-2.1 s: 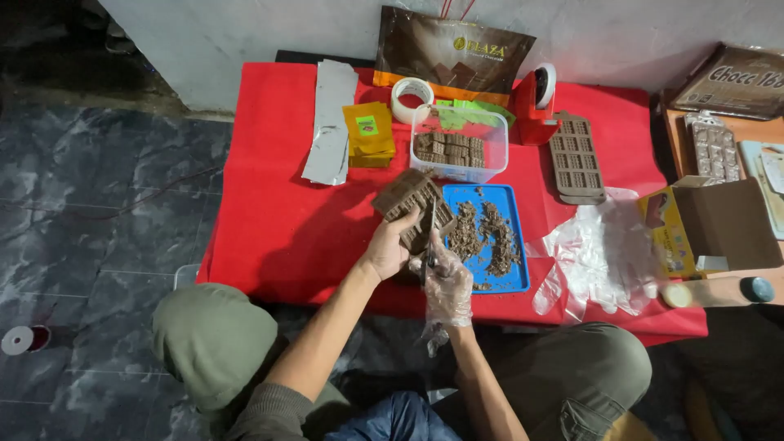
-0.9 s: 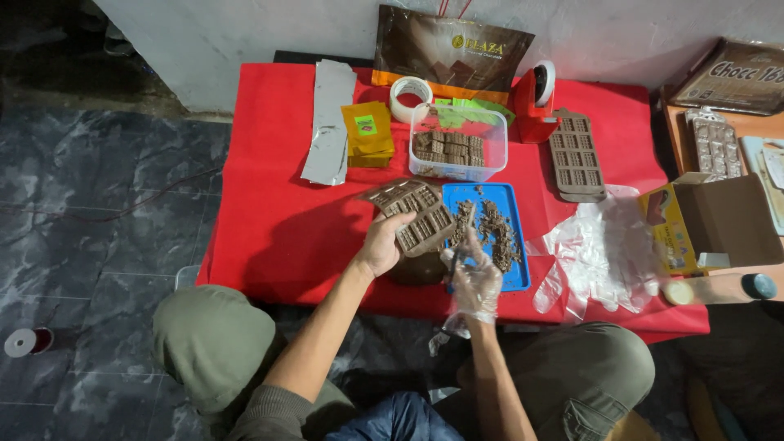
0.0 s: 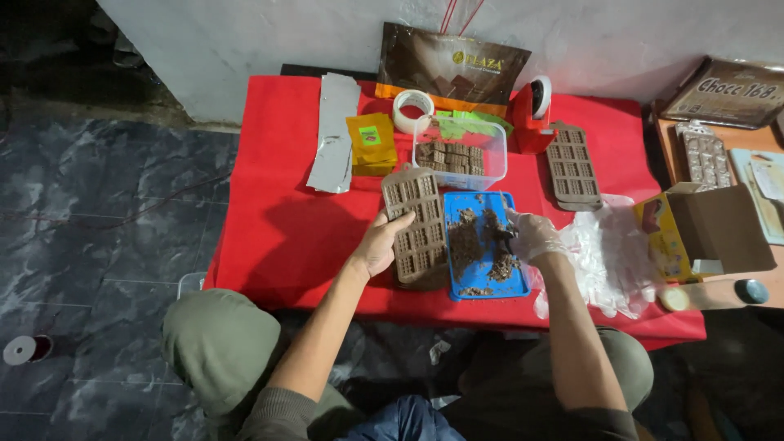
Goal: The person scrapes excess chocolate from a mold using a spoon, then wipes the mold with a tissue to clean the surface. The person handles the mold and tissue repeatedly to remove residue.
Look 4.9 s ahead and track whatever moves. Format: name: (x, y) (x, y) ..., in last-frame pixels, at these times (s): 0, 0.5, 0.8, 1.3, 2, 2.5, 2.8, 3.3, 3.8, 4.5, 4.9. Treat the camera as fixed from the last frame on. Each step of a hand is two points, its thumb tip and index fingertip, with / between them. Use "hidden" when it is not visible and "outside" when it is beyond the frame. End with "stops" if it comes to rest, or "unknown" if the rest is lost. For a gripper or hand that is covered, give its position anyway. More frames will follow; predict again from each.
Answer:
brown silicone chocolate mold: (415, 224) (415, 230) (411, 234) (449, 236) (397, 232) (406, 231) stops
black-handled scissors: (507, 227) (496, 222) (492, 224) (528, 245) (474, 215) (499, 222) (494, 220) (425, 232) (427, 234) (419, 232) (432, 236)
left hand: (422, 210)/(410, 194) (409, 195)/(410, 197) (415, 202)/(409, 209) (458, 214)/(454, 220) (400, 205)/(393, 212) (395, 205)/(398, 216) (400, 206)/(405, 210) (405, 187)/(385, 184) (411, 196)/(402, 202) (411, 201)/(402, 205) (409, 202)/(397, 207)
right hand: (514, 239)/(507, 211) (506, 239)/(497, 223) (503, 242)/(493, 225) (534, 264)/(527, 238) (481, 233)/(482, 222) (509, 239)/(505, 218) (495, 246)/(496, 226) (426, 266)/(429, 230) (422, 265)/(432, 231) (423, 263)/(422, 232) (426, 258)/(434, 226)

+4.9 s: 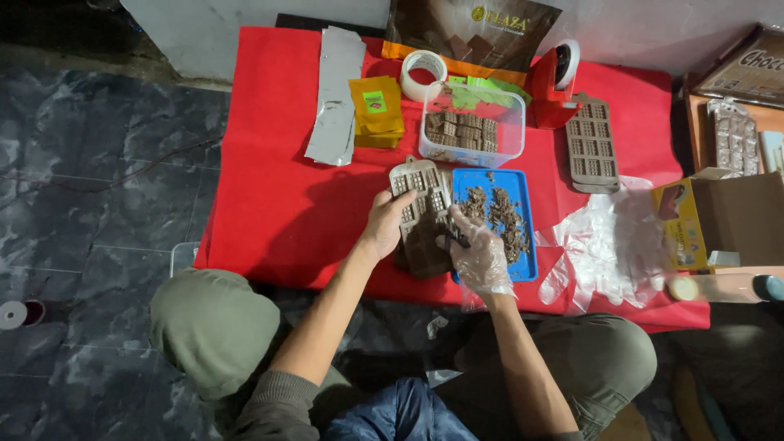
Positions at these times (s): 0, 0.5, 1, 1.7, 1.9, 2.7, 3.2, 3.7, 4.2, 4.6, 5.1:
brown silicone chocolate mold: (423, 214) (427, 217) (426, 218) (426, 219) (426, 219) (424, 215) (425, 215) (437, 223) (441, 224) (432, 222) (425, 218)
black-handled scissors: (450, 222) (489, 206) (484, 207) (490, 209) (495, 213) (466, 216) stops
left hand: (427, 183)/(411, 187) (424, 183)/(417, 195) (423, 184)/(415, 192) (419, 189)/(415, 195) (416, 189)/(411, 195) (413, 184)/(401, 188) (421, 181)/(416, 185) (423, 196)/(425, 198) (433, 206)/(432, 207) (423, 209)/(423, 206) (413, 205)/(413, 204)
right hand: (440, 243)/(450, 209) (475, 225)/(489, 202) (470, 228)/(491, 205) (491, 233)/(498, 209) (501, 241)/(503, 216) (459, 223)/(468, 205) (451, 215)/(451, 199) (460, 226)/(457, 208) (464, 229)/(458, 212) (454, 224)/(451, 205) (449, 220)/(443, 200)

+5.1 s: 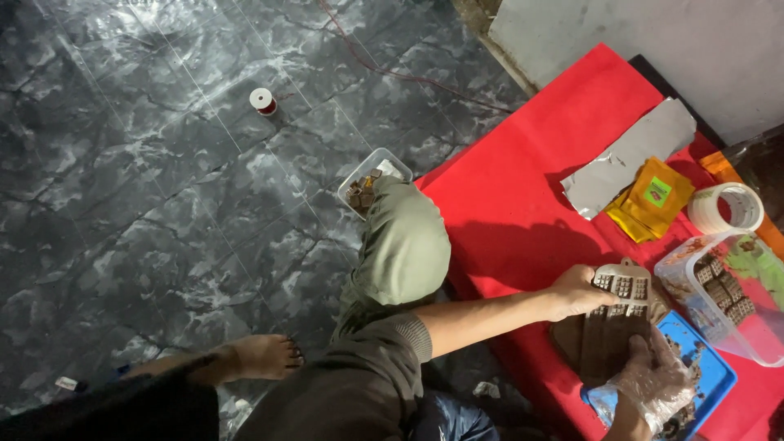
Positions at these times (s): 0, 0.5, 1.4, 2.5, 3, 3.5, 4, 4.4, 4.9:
brown silicone chocolate mold: (615, 320) (617, 320) (583, 283) (630, 321) (665, 340) (682, 358) (683, 356) (703, 367) (702, 365)
left hand: (616, 300)/(616, 299) (619, 300)/(619, 300) (595, 292)/(588, 269) (636, 323)/(640, 290) (672, 340)/(674, 311) (691, 357)/(691, 326) (693, 360)/(695, 322) (739, 378)/(699, 314) (741, 377)/(698, 313)
right hand: (638, 343)/(649, 323) (640, 343)/(650, 323) (600, 306)/(614, 294) outside outside outside outside outside outside

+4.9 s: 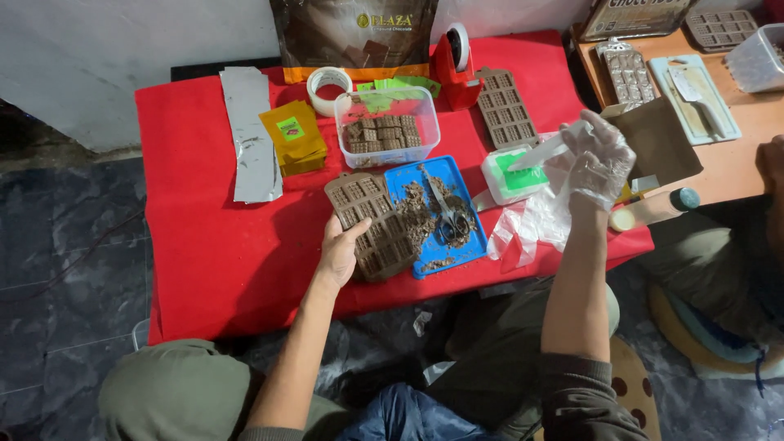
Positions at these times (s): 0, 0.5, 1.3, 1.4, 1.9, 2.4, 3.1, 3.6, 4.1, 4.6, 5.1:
white tissue: (557, 145) (583, 121) (532, 157) (535, 154) (515, 133) (393, 202) (400, 223) (398, 213) (406, 218) stops
left hand: (381, 211)/(345, 196) (369, 220)/(358, 198) (366, 218)/(327, 202) (365, 218)/(327, 196) (386, 206)/(365, 177) (388, 197)/(385, 196) (396, 213)/(385, 179) (393, 212)/(391, 205) (398, 218)/(389, 205) (365, 200)/(386, 191) (399, 220)/(394, 205)
right hand: (574, 153)/(589, 111) (630, 121)/(642, 124) (543, 164)/(552, 158) (539, 159)/(549, 154) (515, 154)/(527, 152) (405, 238)/(414, 206) (412, 213)/(418, 191) (409, 216)/(413, 206) (417, 212)/(425, 199) (420, 220)/(423, 215) (417, 220)/(413, 228)

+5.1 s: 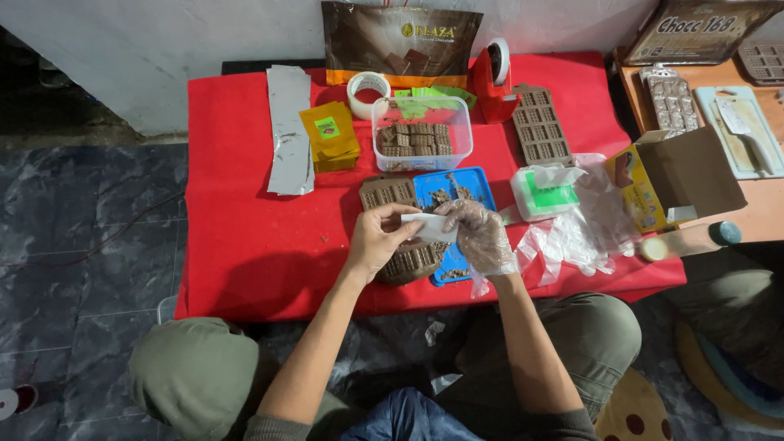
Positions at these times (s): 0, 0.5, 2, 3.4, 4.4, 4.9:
white tissue: (429, 227) (424, 218) (421, 202) (449, 193) (430, 198) (430, 200)
left hand: (426, 224)/(422, 210) (421, 215)/(414, 204) (411, 193)/(402, 198) (391, 197)/(389, 201) (392, 201)/(398, 199) (402, 195)/(408, 197)
right hand: (444, 226)/(440, 233) (445, 195)/(443, 193) (411, 195)/(419, 182) (451, 176)/(454, 178) (429, 183)/(437, 191) (427, 191)/(434, 192)

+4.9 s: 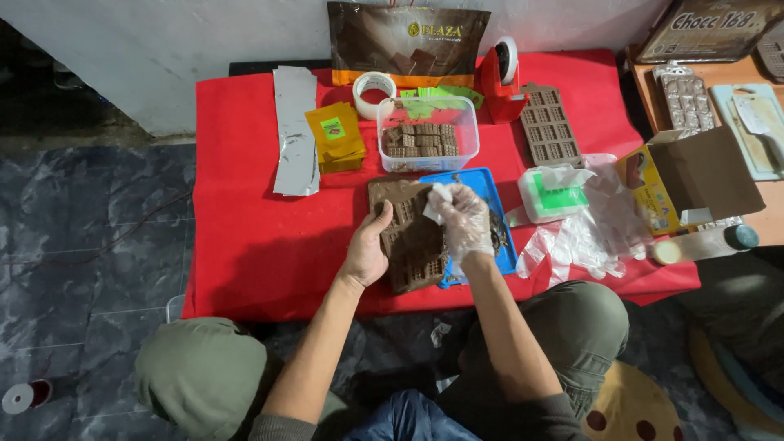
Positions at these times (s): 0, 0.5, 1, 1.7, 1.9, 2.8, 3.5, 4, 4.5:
brown silicone chocolate mold: (409, 236) (410, 239) (407, 242) (405, 244) (404, 244) (400, 240) (387, 222) (381, 217) (390, 221)
white tissue: (436, 202) (447, 193) (429, 206) (431, 216) (431, 218) (435, 219) (429, 240) (422, 241) (438, 219)
left hand: (407, 198)/(413, 199) (389, 184)/(396, 192) (385, 188)/(397, 202) (397, 194)/(396, 209) (399, 205)/(395, 213) (397, 203)/(397, 193) (395, 210)/(415, 213) (411, 216)/(396, 207) (414, 218)/(405, 210)
right hand: (432, 193)/(440, 194) (445, 187)/(448, 180) (418, 197)/(427, 192) (417, 205)/(423, 195) (420, 209)/(421, 200) (427, 200)/(437, 200) (423, 217)/(432, 222) (413, 228)/(419, 220) (435, 206)/(441, 207)

